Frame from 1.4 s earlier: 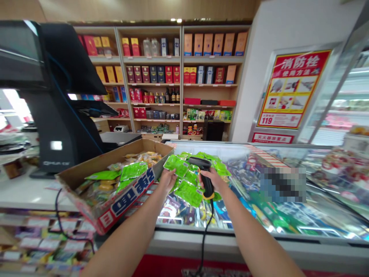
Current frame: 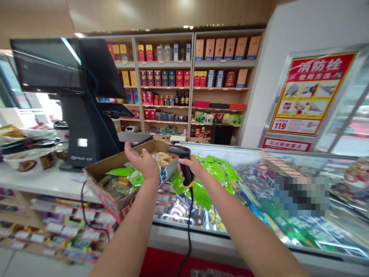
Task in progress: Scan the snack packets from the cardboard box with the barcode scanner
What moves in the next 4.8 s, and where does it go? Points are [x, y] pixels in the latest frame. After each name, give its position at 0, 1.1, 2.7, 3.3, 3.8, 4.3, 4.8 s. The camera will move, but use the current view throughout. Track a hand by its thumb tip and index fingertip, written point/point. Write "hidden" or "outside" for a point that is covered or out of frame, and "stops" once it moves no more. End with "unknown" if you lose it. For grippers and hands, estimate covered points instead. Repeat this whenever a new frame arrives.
black barcode scanner: [184, 161] [215, 173] [213, 178] [206, 167] [185, 166] [208, 170] [214, 175]
green snack packet: hidden [189, 177] [184, 176] [154, 171] [118, 164] [114, 182] [114, 182]
left hand: [145, 150]/[130, 141] [185, 167]/[187, 170] [195, 165]/[197, 166] unknown
right hand: [179, 161]/[179, 162] [210, 170]/[211, 173] [208, 178]/[207, 179] [201, 167]/[198, 167] [180, 166]/[179, 166] [202, 168]/[203, 170] [209, 173]/[208, 174]

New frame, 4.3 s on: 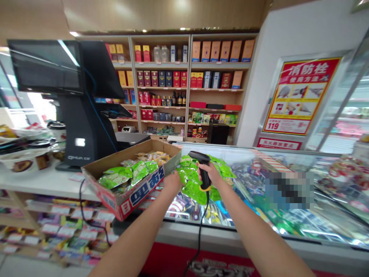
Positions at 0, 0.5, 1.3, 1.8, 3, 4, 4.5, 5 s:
black barcode scanner: [204, 167] [209, 172] [212, 173] [212, 173] [210, 173] [200, 163] [213, 170] [213, 172]
green snack packet: hidden [183, 177] [186, 164] [187, 162] [188, 163] [129, 166] stops
green snack packet: hidden hidden [195, 191] [195, 191] [195, 191] [195, 191] [197, 179] [189, 163]
left hand: [183, 184]/[177, 176] [181, 180]/[179, 171] [186, 162]/[179, 160] [187, 162]/[180, 161] [186, 164]/[183, 162] [187, 173]/[181, 171] [192, 175]/[184, 173] [189, 163]/[183, 165]
right hand: [198, 165]/[198, 167] [204, 170]/[203, 171] [206, 172]/[206, 173] [206, 172]/[208, 174] [205, 172]/[205, 173] [195, 162]/[194, 163] [210, 166]/[208, 167] [208, 171]/[208, 172]

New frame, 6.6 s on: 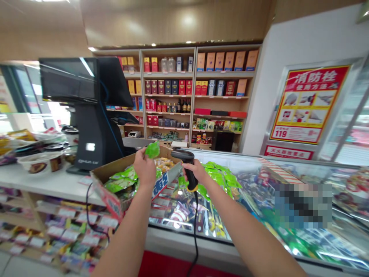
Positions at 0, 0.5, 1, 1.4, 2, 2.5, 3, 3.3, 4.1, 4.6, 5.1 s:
black barcode scanner: [188, 165] [205, 173] [216, 179] [216, 178] [217, 178] [217, 178] [217, 179] [216, 179] [196, 171] [217, 174] [219, 173]
green snack packet: [152, 150] [131, 170] [131, 170] [131, 170] [131, 170] [131, 170] [131, 170] [131, 170] hidden hidden hidden
green snack packet: hidden hidden [196, 182] [188, 181] [193, 185] [192, 165] [192, 166] [191, 167] [131, 185] stops
left hand: [148, 155]/[148, 149] [184, 171]/[188, 168] [191, 183]/[189, 179] [188, 174]/[184, 174] [193, 181]/[188, 178] [192, 169]/[185, 168] [192, 169]/[186, 168] [192, 170]/[185, 170] [152, 155]/[140, 148] [197, 171]/[196, 166] [199, 181]/[197, 181]
right hand: [182, 165]/[183, 167] [198, 170]/[200, 173] [211, 176]/[211, 179] [211, 175]/[211, 178] [211, 175]/[211, 178] [212, 176]/[211, 177] [212, 177]/[212, 180] [211, 178]/[210, 179] [190, 170]/[192, 172] [213, 170]/[212, 174] [214, 171]/[214, 173]

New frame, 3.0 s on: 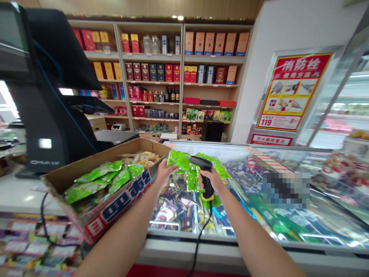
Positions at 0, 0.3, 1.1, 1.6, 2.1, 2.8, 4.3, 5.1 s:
black barcode scanner: [205, 173] [204, 173] [181, 166] [205, 167] [207, 167] [206, 168] [202, 170] [190, 165]
green snack packet: [179, 160] [179, 160] [106, 187] stops
green snack packet: hidden hidden hidden hidden [181, 168] [175, 165] [176, 157] [120, 173]
left hand: [178, 164]/[171, 163] [179, 164]/[171, 164] [126, 151]/[108, 143] [184, 165]/[183, 159] [187, 175]/[186, 175] [172, 161]/[171, 166] [165, 157]/[168, 163] [153, 153]/[155, 143]
right hand: [200, 172]/[201, 174] [199, 172]/[198, 173] [174, 166]/[176, 168] [201, 164]/[201, 167] [202, 165]/[202, 167] [202, 167]/[201, 168] [196, 169]/[196, 170] [184, 160]/[184, 164]

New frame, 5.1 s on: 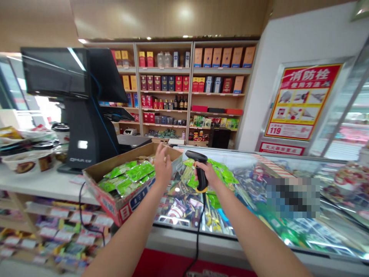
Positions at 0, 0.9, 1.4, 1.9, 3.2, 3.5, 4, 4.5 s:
black barcode scanner: [200, 167] [237, 167] [231, 170] [230, 170] [218, 174] [218, 175] [215, 173] [181, 165]
green snack packet: hidden hidden hidden hidden [193, 162] [193, 162] [190, 159] [138, 174]
left hand: [169, 155]/[170, 147] [215, 167]/[210, 163] unknown
right hand: [195, 163]/[194, 166] [234, 162]/[232, 165] [228, 165]/[226, 169] [226, 166]/[225, 169] [211, 171]/[212, 176] [212, 172]/[213, 177] [208, 169]/[209, 175] [172, 163]/[178, 171]

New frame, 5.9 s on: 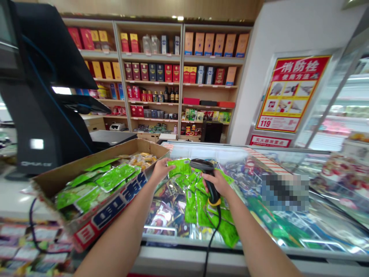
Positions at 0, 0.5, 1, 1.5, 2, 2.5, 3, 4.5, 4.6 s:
black barcode scanner: [208, 177] [208, 177] [208, 178] [177, 166] [198, 167] [209, 172] [210, 172] [206, 174] [202, 173]
green snack packet: [179, 167] [179, 168] [179, 168] [141, 148] [117, 176] stops
green snack packet: hidden hidden hidden hidden [181, 168] [184, 166] [183, 159] [183, 157] [179, 153]
right hand: [201, 175]/[202, 179] [201, 175]/[203, 180] [201, 175]/[202, 179] [170, 164]/[173, 169] [191, 164]/[192, 167] [204, 168]/[204, 172] [204, 169]/[204, 173] [199, 170]/[199, 174] [196, 169]/[196, 173]

